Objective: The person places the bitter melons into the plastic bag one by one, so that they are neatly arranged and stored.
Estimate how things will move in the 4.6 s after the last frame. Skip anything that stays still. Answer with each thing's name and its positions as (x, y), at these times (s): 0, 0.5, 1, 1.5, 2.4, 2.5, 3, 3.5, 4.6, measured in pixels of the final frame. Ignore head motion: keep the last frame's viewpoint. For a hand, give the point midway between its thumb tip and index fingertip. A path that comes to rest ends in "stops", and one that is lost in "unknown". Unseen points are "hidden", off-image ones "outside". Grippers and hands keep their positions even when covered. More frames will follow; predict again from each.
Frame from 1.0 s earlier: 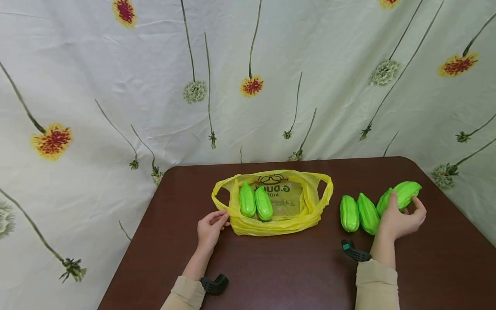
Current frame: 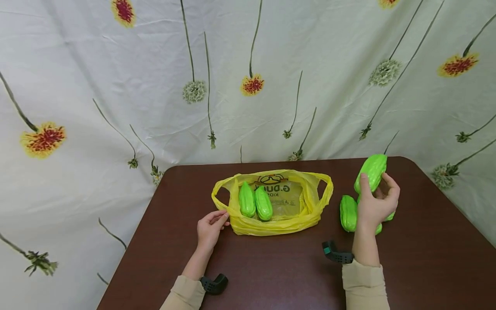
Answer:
green bitter melon: (371, 173) (347, 169) (320, 169) (299, 173) (283, 183) (282, 184) (277, 191) (276, 195) (277, 200)
right hand: (362, 173) (340, 170) (313, 171) (291, 176) (273, 183) (273, 184) (268, 190) (266, 193) (265, 199)

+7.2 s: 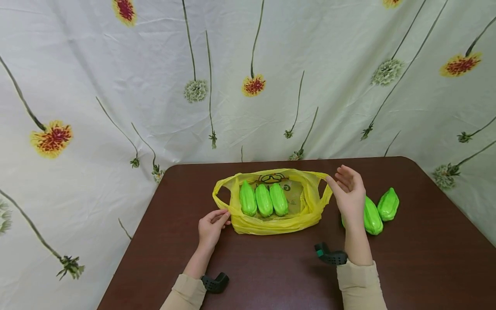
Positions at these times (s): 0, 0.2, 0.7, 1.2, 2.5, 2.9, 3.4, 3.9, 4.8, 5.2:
green bitter melon: (388, 205) (388, 205) (388, 205) (388, 205) (388, 205) (388, 204) (392, 199) (390, 188) (368, 169) (352, 167)
right hand: (325, 171) (336, 171) (360, 175) (384, 185) (384, 203) (380, 204) (383, 200) (382, 190) (361, 174) (346, 171)

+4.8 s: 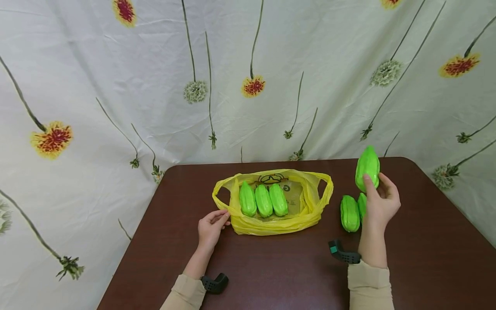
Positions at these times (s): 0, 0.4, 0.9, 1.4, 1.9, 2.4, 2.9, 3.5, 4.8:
green bitter melon: (367, 170) (351, 167) (331, 168) (310, 174) (299, 179) (293, 188) (291, 190) (294, 194) (294, 198)
right hand: (361, 174) (345, 171) (325, 172) (303, 176) (292, 182) (285, 187) (283, 191) (286, 194) (294, 186)

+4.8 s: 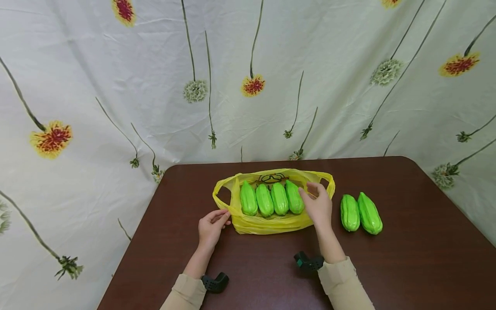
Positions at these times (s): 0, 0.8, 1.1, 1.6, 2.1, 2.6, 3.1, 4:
right hand: (294, 185) (321, 176) (334, 176) (357, 181) (371, 191) (371, 199) (367, 205) (365, 202)

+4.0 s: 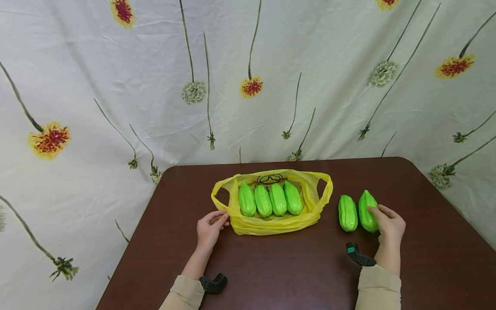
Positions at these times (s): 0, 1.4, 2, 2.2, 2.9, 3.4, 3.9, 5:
green bitter melon: (368, 212) (350, 184) (321, 182) (310, 182) (282, 191) (265, 196) (259, 194) (256, 193)
right hand: (363, 203) (346, 179) (317, 176) (305, 177) (276, 185) (260, 189) (251, 187) (253, 187)

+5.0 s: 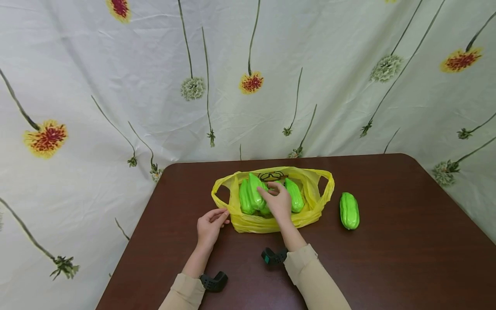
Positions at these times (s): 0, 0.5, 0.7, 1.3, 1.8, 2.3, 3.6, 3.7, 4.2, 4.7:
green bitter melon: (350, 211) (350, 211) (350, 211) (350, 211) (350, 211) (350, 211) (348, 206) (348, 204) (344, 193) (335, 186)
right hand: (253, 184) (270, 180) (280, 176) (314, 173) (334, 178) (345, 186) (342, 193) (342, 191) (339, 181) (330, 175)

